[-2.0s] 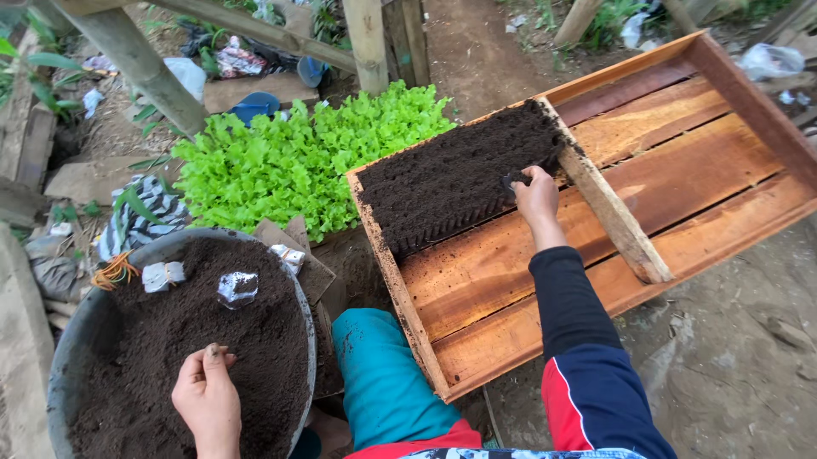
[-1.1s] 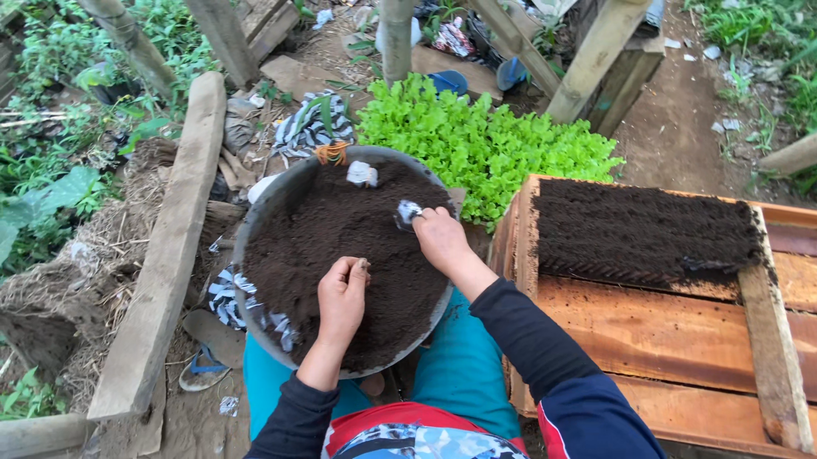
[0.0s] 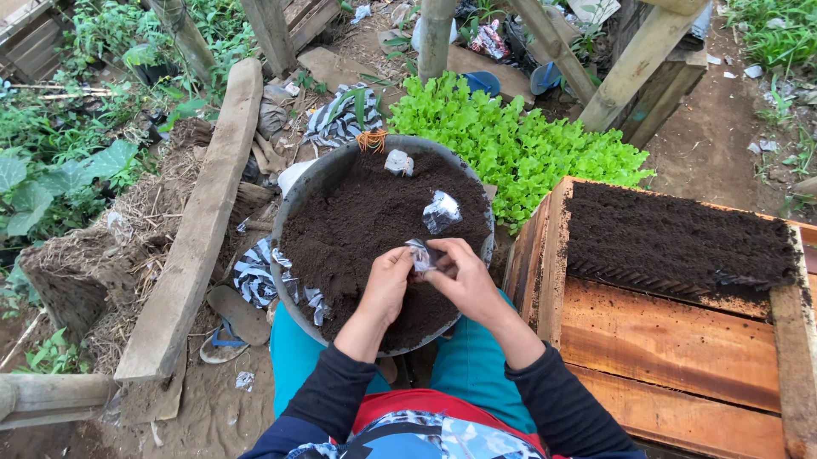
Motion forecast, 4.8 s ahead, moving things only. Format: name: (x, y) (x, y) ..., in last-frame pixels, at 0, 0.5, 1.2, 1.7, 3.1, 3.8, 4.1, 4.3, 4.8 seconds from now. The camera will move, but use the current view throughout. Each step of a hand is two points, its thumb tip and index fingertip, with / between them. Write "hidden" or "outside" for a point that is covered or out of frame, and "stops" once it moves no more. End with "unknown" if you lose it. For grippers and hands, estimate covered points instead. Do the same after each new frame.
small clear plastic seedling bag: (421, 256) (392, 250) (392, 242) (390, 246) (399, 257) (401, 258) (402, 255) (409, 259) (395, 255)
left hand: (414, 250)/(425, 254) (383, 252)/(393, 234) (379, 247)/(381, 245) (384, 255)/(372, 214) (393, 254)/(401, 248) (403, 263)/(413, 253) (402, 257)/(418, 257) (408, 258)/(423, 256) (388, 246)/(401, 239)
right hand: (427, 276)/(430, 245) (391, 305)/(386, 280) (395, 238)/(395, 230) (403, 252)/(402, 245) (435, 215)/(433, 214) (422, 230)/(425, 211) (429, 273)/(415, 268) (427, 282)/(420, 273) (406, 281)/(403, 265)

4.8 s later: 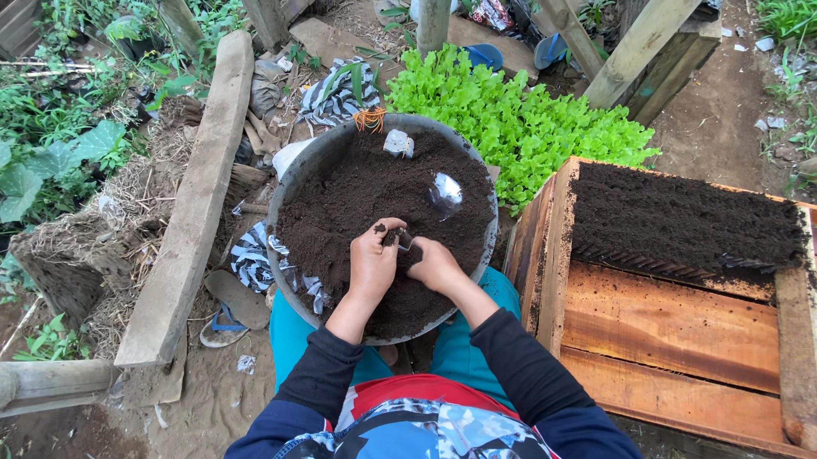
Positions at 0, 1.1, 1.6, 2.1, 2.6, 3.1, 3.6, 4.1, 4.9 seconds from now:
small clear plastic seedling bag: (400, 241) (407, 244) (380, 239) (392, 247) (392, 246) (379, 241) (388, 244) (398, 230) (743, 270)
left hand: (392, 232)/(406, 224) (385, 222)/(409, 247) (366, 207)/(382, 216) (355, 221)/(388, 231) (361, 219)/(387, 228) (355, 210)/(381, 229) (351, 218)/(384, 227) (353, 212)/(388, 213) (403, 210)/(403, 218)
right hand: (410, 267)/(406, 249) (419, 256)/(414, 254) (392, 224)/(398, 202) (409, 189)/(415, 185) (410, 226)/(401, 203) (398, 280)/(413, 246) (410, 192)/(420, 177) (397, 239)/(403, 223) (762, 268)/(772, 270)

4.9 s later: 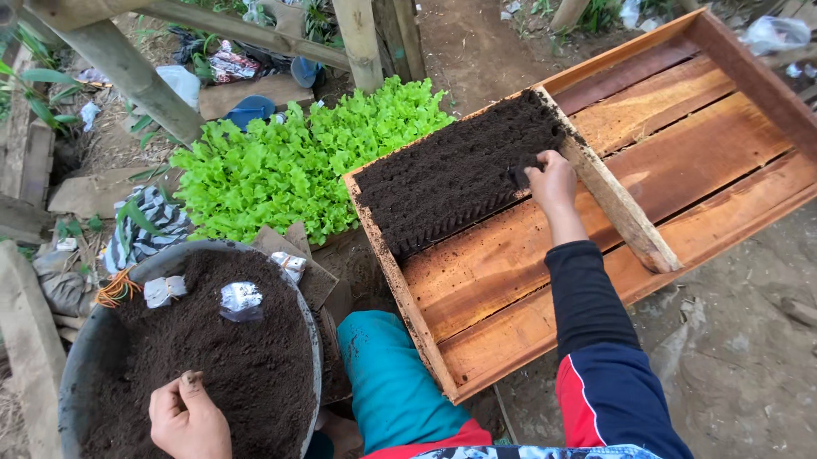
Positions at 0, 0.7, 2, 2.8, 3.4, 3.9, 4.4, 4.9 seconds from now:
small clear plastic seedling bag: hidden hidden (213, 400) (136, 442) (150, 432) (196, 395) (179, 405) (182, 407)
left hand: (186, 373)/(198, 376) (216, 395)/(211, 407) (209, 402)/(213, 410) (121, 443)/(119, 431) (136, 419)/(136, 405) (198, 397)/(207, 386) (179, 400)/(176, 394) (176, 404)/(182, 394)
right hand: (528, 167)/(537, 162) (402, 214)/(404, 215) (220, 377)/(223, 358) (162, 377)/(166, 333) (174, 364)/(172, 345) (174, 341)/(190, 322) (219, 376)/(225, 357) (212, 367)/(215, 344)

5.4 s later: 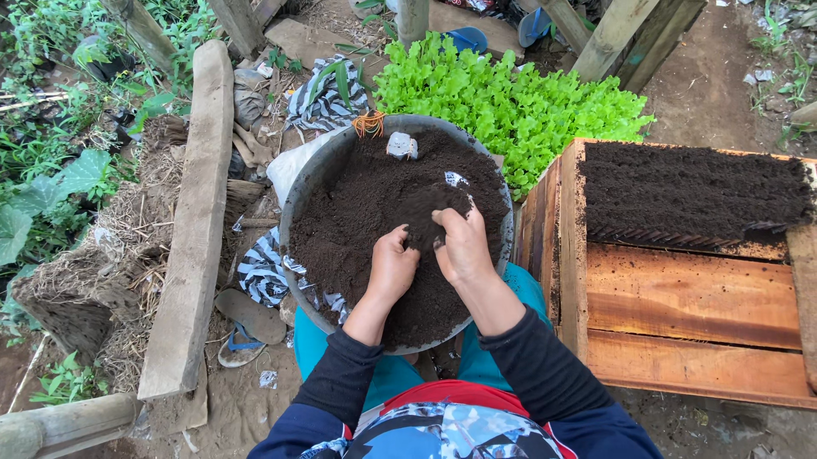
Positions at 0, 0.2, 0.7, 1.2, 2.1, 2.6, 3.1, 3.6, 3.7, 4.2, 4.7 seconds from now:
small clear plastic seedling bag: (410, 241) (408, 238) (405, 233) (393, 249) (405, 248) (388, 245) (395, 248) (418, 244) (436, 243) (786, 226) (767, 236)
left hand: (415, 243)/(428, 235) (415, 242)/(430, 236) (404, 226)/(405, 216) (384, 206)/(402, 219) (369, 227)/(405, 227) (375, 212)/(392, 234) (359, 211)/(391, 226) (360, 217)/(398, 216) (370, 212)/(413, 214) (405, 225)/(407, 232) (400, 226)/(396, 233)
right hand: (433, 213)/(440, 197) (437, 224)/(434, 199) (434, 257)/(429, 253) (426, 244)/(438, 221) (417, 208)/(424, 188) (433, 217)/(414, 207) (413, 209)/(417, 190) (411, 241)/(422, 224) (441, 236)/(443, 218) (765, 216)/(782, 214) (749, 234)/(747, 231)

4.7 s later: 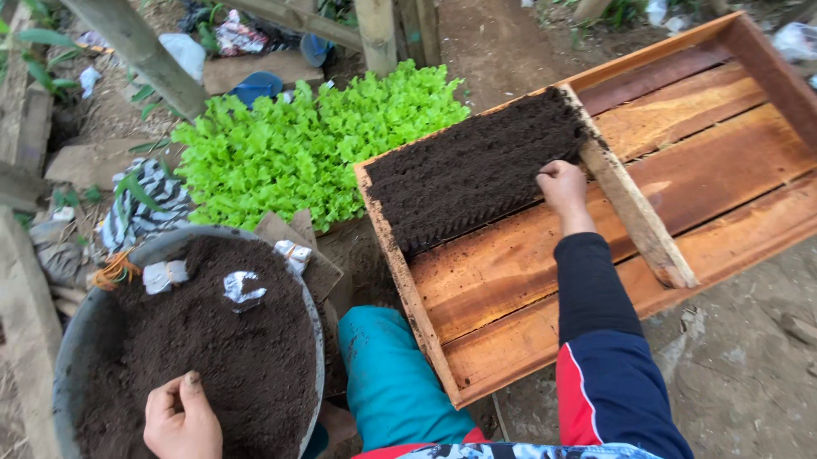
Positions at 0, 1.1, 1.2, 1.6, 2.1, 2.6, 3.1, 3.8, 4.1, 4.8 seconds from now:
small clear plastic seedling bag: (541, 182) (502, 217) stops
small clear plastic seedling bag: hidden (194, 327) (191, 350) (187, 400) (185, 418) (138, 450) outside (189, 418) (186, 415) outside
left hand: (188, 374)/(190, 382) (184, 401)/(193, 408) (184, 394)/(199, 398) (230, 385)/(233, 386) (210, 380)/(229, 388) (166, 413)/(163, 397) (102, 442)/(112, 423) (226, 388)/(237, 380) (226, 395)/(236, 375) (179, 381)/(206, 389)
right hand: (540, 176)/(540, 172) (247, 308)/(259, 298) (245, 311)/(251, 310) (247, 345)/(252, 357) (240, 382)/(234, 380) (209, 436)/(196, 424) (228, 402)/(223, 383) (191, 358)/(182, 336) (177, 395)/(163, 372) outside/(172, 437)

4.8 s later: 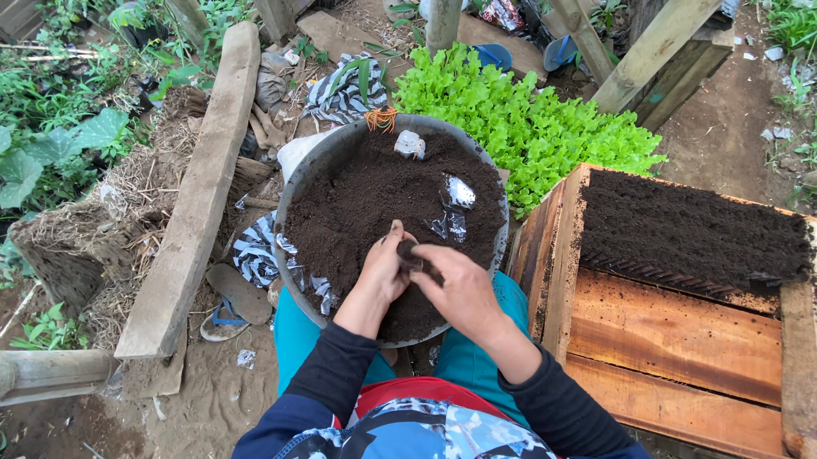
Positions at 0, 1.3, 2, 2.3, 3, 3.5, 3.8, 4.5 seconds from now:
small clear plastic seedling bag: (408, 252) (412, 238) (800, 281) (760, 287) (770, 278) stops
small clear plastic seedling bag: (448, 227) (448, 227) (448, 227) (448, 227) (448, 227) (445, 228) (429, 237) (424, 249)
left hand: (395, 222)/(412, 240) (371, 219)/(404, 221) (398, 218)/(400, 227) (401, 217)/(397, 229) (401, 238)/(390, 250) (405, 240)/(407, 235) (425, 253)/(426, 251) (414, 252)/(420, 250)
right hand: (411, 274)/(411, 251) (416, 246)/(421, 227) (799, 282)/(811, 281) (755, 288)/(750, 280) (485, 239)/(490, 243) (464, 229)/(462, 225) (443, 245)/(443, 242) (441, 246)/(434, 240)

